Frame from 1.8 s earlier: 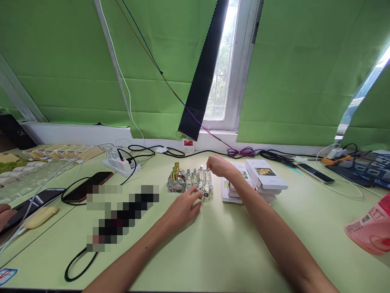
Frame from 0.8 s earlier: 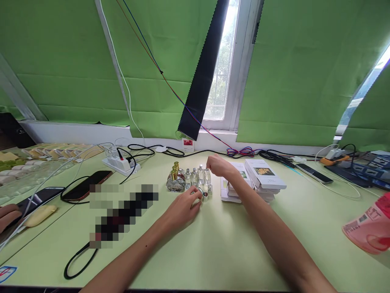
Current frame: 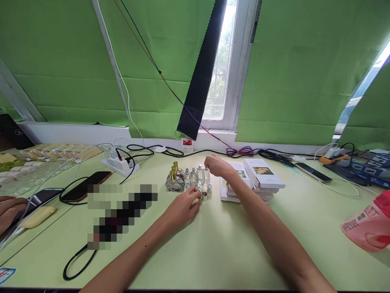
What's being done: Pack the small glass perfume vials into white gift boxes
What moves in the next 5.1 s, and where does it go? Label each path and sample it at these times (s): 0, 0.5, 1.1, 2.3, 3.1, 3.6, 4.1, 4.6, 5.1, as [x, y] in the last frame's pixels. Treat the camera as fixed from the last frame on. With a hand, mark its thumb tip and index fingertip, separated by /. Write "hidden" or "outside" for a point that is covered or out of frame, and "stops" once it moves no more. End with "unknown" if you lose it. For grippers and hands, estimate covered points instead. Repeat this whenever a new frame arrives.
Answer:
right hand: [215, 168]/[210, 173] [216, 168]/[212, 175] [214, 168]/[208, 171] [216, 169]/[211, 174] [215, 168]/[209, 172] [216, 168]/[213, 174] [216, 167]/[212, 174] [213, 166]/[209, 171] [204, 166]/[207, 170]

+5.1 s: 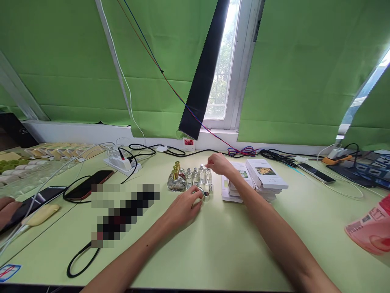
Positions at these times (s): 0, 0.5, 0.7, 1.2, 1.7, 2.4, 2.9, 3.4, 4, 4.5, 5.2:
left hand: [201, 201]/[203, 204] [200, 202]/[203, 204] [200, 202]/[203, 204] [201, 202]/[202, 204] [201, 202]/[203, 204] [201, 202]/[202, 204] [201, 202]/[203, 204] [201, 202]/[203, 204] [201, 202]/[203, 204] [201, 200]/[203, 202] [197, 195]/[199, 196]
right hand: [206, 165]/[209, 169] [207, 165]/[209, 170] [207, 166]/[209, 170] [207, 166]/[210, 170] [207, 166]/[209, 170] [209, 166]/[209, 171] [207, 166]/[209, 170] [207, 166]/[208, 170] [207, 166]/[209, 170] [211, 157]/[211, 162] [208, 156]/[211, 161]

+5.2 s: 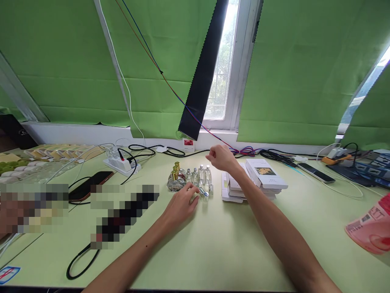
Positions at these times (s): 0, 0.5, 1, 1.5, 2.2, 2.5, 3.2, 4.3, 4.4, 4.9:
silver vial cap: hidden [192, 192] [192, 192] [192, 191] [190, 189] [190, 188] [192, 175] [189, 168] stops
left hand: [197, 196]/[199, 197] [194, 193]/[196, 191] [192, 195]/[193, 195] [193, 194]/[194, 194] [190, 196]/[194, 194] [191, 196]/[193, 195] [192, 189]/[191, 178] [199, 203]/[200, 210] [199, 203]/[201, 210] [198, 198]/[198, 205]
right hand: [207, 157]/[211, 161] [200, 164]/[205, 171] [202, 175]/[201, 179] [196, 187]/[196, 189] [191, 195]/[198, 195] [191, 195]/[198, 194] [194, 179]/[196, 181] [188, 168]/[185, 167] [188, 169]/[185, 169] [189, 170]/[186, 171]

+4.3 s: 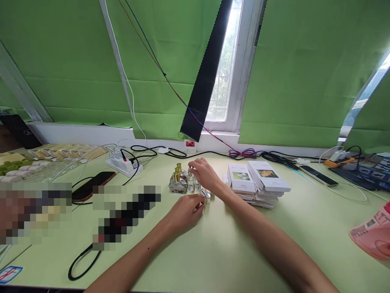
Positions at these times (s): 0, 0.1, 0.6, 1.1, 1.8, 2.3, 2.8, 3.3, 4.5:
silver vial cap: [191, 169] [191, 170] [191, 172] [190, 175] [192, 176] stops
small clear glass perfume vial: [191, 181] [191, 181] [191, 181] [190, 184] [191, 187] stops
left hand: [201, 204]/[202, 212] [201, 204]/[202, 212] [199, 200]/[200, 207] [193, 189]/[189, 184] [198, 190]/[194, 182] [200, 192]/[196, 183] [200, 192]/[195, 187] [200, 192]/[195, 182] [200, 192]/[195, 184]
right hand: [190, 169]/[187, 169] [190, 170]/[187, 170] [191, 171]/[188, 172] [192, 175]/[191, 179] [191, 180]/[189, 179] [192, 180]/[193, 181] [189, 180]/[195, 181] [194, 182]/[193, 182] [193, 181]/[191, 180]

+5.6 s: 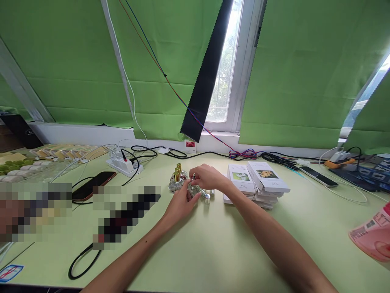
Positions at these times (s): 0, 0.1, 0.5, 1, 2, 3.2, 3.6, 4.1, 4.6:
small clear glass perfume vial: [193, 189] [193, 189] [193, 190] [192, 189] [190, 184] [190, 181] stops
small clear glass perfume vial: hidden hidden hidden hidden [197, 181] [198, 184] [197, 186] [196, 189] [197, 190]
left hand: [200, 192]/[195, 182] [200, 192]/[195, 182] [200, 193]/[196, 185] [199, 193]/[195, 185] [192, 190]/[188, 176] [197, 192]/[192, 186] [200, 193]/[193, 186] [200, 194]/[194, 188] [200, 196]/[194, 190]
right hand: [194, 182]/[191, 182] [194, 182]/[192, 182] [191, 182]/[194, 181] [188, 181]/[194, 182] [199, 172]/[194, 168] [198, 175]/[196, 177] [198, 177]/[195, 177] [198, 178]/[196, 181] [203, 183]/[202, 183]

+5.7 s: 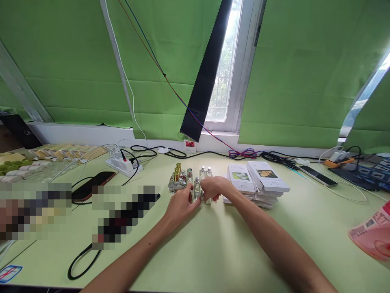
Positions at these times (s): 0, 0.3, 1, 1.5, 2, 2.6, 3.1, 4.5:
silver vial cap: [206, 197] [204, 186] [200, 174] [199, 177] stops
right hand: [208, 201]/[210, 200] [208, 190]/[210, 190] [198, 171]/[201, 172] [195, 174]/[199, 176] [195, 181]/[198, 179] [197, 185]/[200, 182] stops

